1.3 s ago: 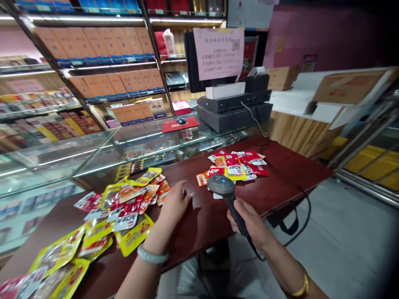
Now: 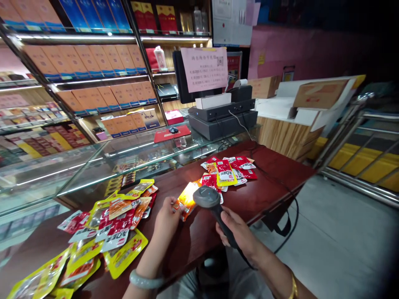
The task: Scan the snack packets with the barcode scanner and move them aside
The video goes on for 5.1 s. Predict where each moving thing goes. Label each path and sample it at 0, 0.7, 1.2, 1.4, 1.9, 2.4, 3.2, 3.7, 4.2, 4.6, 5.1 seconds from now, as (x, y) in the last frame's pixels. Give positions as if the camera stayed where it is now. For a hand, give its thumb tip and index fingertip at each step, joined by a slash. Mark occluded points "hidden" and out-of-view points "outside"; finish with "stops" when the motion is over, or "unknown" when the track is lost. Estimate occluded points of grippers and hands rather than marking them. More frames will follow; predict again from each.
gray handheld barcode scanner: (214, 208) (229, 198) (186, 227) (159, 248) (159, 251) (169, 244) (202, 215) (216, 205) (187, 229) (184, 235) (193, 229)
orange snack packet: (187, 199) (239, 167) stops
large yellow snack packet: (126, 252) (126, 252) (126, 252) (126, 252) (121, 264) (93, 265) (179, 211) (209, 178) stops
red and white snack packet: (117, 233) (117, 233) (117, 233) (117, 233) (117, 233) (117, 233) (117, 233) (117, 233) (117, 233) (141, 240) (165, 223)
left hand: (182, 206)/(176, 204) (217, 174)/(210, 170) (146, 251)/(141, 236) (118, 268)/(107, 273) (115, 273)/(101, 297) (75, 292)/outside (172, 215)/(167, 227) (188, 206)/(186, 203) (135, 257)/(114, 269) (142, 252)/(135, 250) (166, 234)/(161, 235)
right hand: (222, 212)/(215, 214) (235, 201)/(227, 205) (191, 230)/(189, 238) (162, 249)/(160, 253) (163, 252)/(159, 256) (173, 246)/(169, 250) (210, 216)/(206, 225) (222, 208)/(220, 218) (191, 233)/(193, 242) (189, 238)/(186, 243) (199, 231)/(191, 232)

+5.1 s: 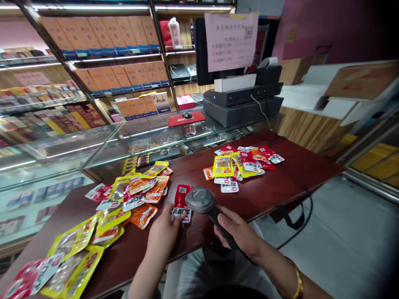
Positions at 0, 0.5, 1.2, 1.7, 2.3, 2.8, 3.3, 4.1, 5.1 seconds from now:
gray handheld barcode scanner: (210, 212) (226, 203) (212, 206) (209, 209) (214, 208) (238, 190) (244, 188) (213, 201) (212, 202)
red and white snack packet: (183, 203) (221, 189) stops
orange snack packet: (156, 189) (156, 189) (156, 189) (175, 202) (182, 202) (218, 172) (233, 179) (260, 192) (260, 192)
orange snack packet: hidden hidden hidden hidden (161, 189) (161, 189) (161, 189) (161, 189) (175, 208)
left hand: (181, 213)/(176, 214) (206, 207)/(204, 189) (167, 206)/(161, 190) (173, 212)/(164, 202) (179, 208)/(173, 204) (215, 177)/(214, 174) (202, 190)/(199, 185) (181, 212)/(174, 196) (168, 210)/(172, 205)
right hand: (218, 214)/(207, 214) (232, 207)/(223, 208) (218, 209)/(216, 215) (215, 212)/(208, 213) (222, 211)/(214, 214) (247, 193)/(233, 193) (250, 193)/(243, 198) (218, 204)/(215, 208) (217, 204)/(212, 206)

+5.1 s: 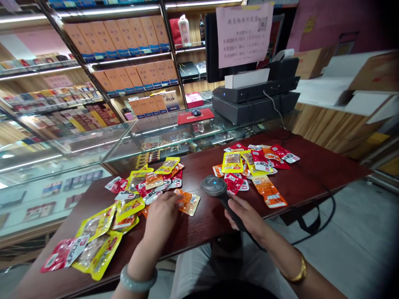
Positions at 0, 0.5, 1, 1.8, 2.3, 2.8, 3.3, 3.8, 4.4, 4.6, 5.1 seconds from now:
gray handheld barcode scanner: (222, 198) (228, 202) (243, 197) (251, 195) (201, 194) (195, 187) (217, 176) (241, 174) (236, 174) (219, 180) (212, 185)
orange snack packet: (186, 202) (191, 195) (215, 191) (252, 184) stops
small yellow snack packet: (168, 165) (168, 165) (168, 165) (168, 165) (168, 165) (170, 165) (188, 166) (208, 157) (231, 146) stops
left hand: (179, 204)/(183, 199) (190, 199)/(183, 192) unknown
right hand: (228, 200)/(222, 202) (234, 205)/(225, 204) (252, 202)/(239, 200) (257, 200)/(251, 204) (206, 195)/(205, 204) (199, 188)/(201, 196) (224, 179)/(219, 186) (249, 175)/(241, 184) (242, 177)/(238, 186) (225, 182)/(223, 192) (217, 188)/(214, 194)

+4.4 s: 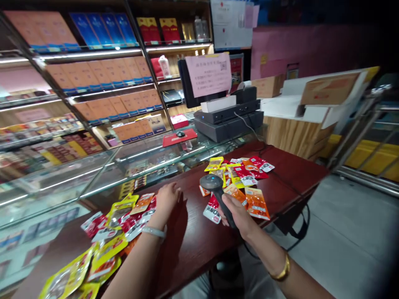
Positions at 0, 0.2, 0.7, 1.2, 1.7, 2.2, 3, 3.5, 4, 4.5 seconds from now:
gray handheld barcode scanner: (218, 192) (203, 202) (196, 208) (199, 209) (211, 199) (234, 180) (204, 203) (209, 194) (218, 190) (200, 206)
orange snack packet: (143, 203) (143, 203) (131, 208) (163, 184) (183, 178) (212, 172) (193, 178) stops
red and white snack packet: hidden hidden (164, 213) (164, 213) (164, 213) (164, 213) (175, 196) (190, 190) (196, 181) (202, 174)
red and white snack packet: hidden hidden hidden (151, 233) (151, 233) (151, 233) (151, 233) (158, 230) (163, 228) (167, 227)
left hand: (179, 190)/(177, 186) (162, 197)/(156, 196) (168, 204)/(158, 197) (157, 182)/(157, 187) (177, 175)/(176, 181) (208, 173)/(206, 170) (177, 196)/(169, 194) (188, 189)/(184, 187) unknown
right hand: (222, 195)/(221, 204) (207, 203)/(208, 213) (199, 210)/(199, 217) (203, 212)/(203, 221) (216, 202)/(214, 211) (235, 182)/(235, 193) (208, 205)/(208, 212) (213, 196)/(212, 204) (221, 193)/(222, 203) (204, 209)/(205, 217)

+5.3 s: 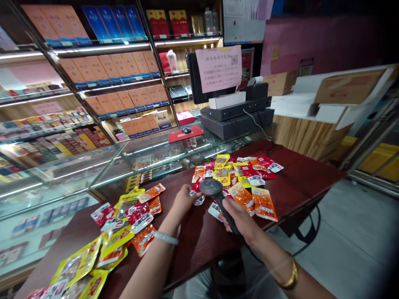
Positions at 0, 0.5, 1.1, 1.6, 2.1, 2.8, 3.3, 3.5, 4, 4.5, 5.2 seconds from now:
gray handheld barcode scanner: (218, 197) (214, 194) (200, 202) (203, 207) (208, 201) (168, 209) (180, 203) (187, 197) (199, 194) (201, 197) (194, 205)
red and white snack packet: (198, 193) (202, 189) (206, 185) (206, 185) (206, 185) (206, 185) (206, 185) hidden hidden hidden hidden
orange snack packet: (152, 193) (153, 192) (155, 192) (181, 183) (192, 182) (194, 193) (194, 193) (194, 193) hidden hidden hidden
red and white snack packet: hidden hidden hidden (152, 197) (152, 197) (152, 197) (156, 187) (162, 183) (175, 193) (202, 183) (202, 183)
red and white snack packet: (140, 217) (140, 217) (140, 217) (140, 217) (140, 217) (140, 217) (140, 217) (140, 217) (140, 217) (140, 217) (161, 209)
left hand: (200, 194)/(193, 191) (165, 189)/(163, 185) (154, 192)/(153, 194) (176, 184)/(176, 189) (192, 183)/(192, 182) (153, 203)/(145, 199) (158, 191)/(151, 188) (165, 184)/(161, 183) (182, 189)/(178, 188) (177, 201)/(172, 189) (163, 214)/(156, 211)
right hand: (224, 199)/(224, 209) (218, 196)/(219, 206) (203, 204)/(206, 213) (208, 209)/(204, 212) (212, 203)/(211, 211) (170, 206)/(172, 216) (183, 203)/(187, 212) (191, 200)/(193, 207) (202, 197)/(202, 204) (204, 199)/(206, 207) (197, 207)/(200, 216)

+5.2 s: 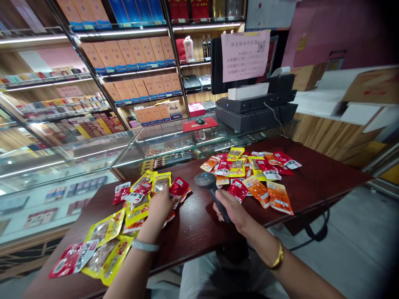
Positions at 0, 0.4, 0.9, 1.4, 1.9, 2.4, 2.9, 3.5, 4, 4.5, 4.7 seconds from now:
gray handheld barcode scanner: (212, 189) (220, 187) (227, 183) (218, 186) (219, 188) (222, 184) (217, 181) (198, 189) (210, 187) stops
red and white snack packet: (178, 190) (192, 182) (204, 179) (222, 161) stops
orange snack packet: (175, 188) (175, 188) (175, 188) (175, 188) (194, 190) (199, 180) (208, 184) (205, 178) hidden hidden hidden
small yellow snack packet: (161, 183) (161, 183) (161, 183) (161, 183) (161, 183) (161, 183) (161, 183) (164, 182) (183, 174) (198, 168) (202, 165)
left hand: (178, 196)/(170, 192) (193, 186)/(188, 186) (207, 182)/(202, 180) (197, 198)/(191, 185) (193, 194)/(183, 192) (196, 184)/(189, 184) (206, 179)/(201, 175) (166, 186)/(157, 183) (181, 181)/(176, 178) (191, 180)/(188, 174) (201, 180)/(198, 173)
right hand: (216, 190)/(216, 200) (224, 188)/(222, 197) (232, 184)/(230, 194) (223, 187)/(222, 197) (223, 189)/(222, 199) (228, 187)/(225, 194) (221, 182)/(221, 192) (202, 189)/(203, 199) (215, 189)/(212, 197) stops

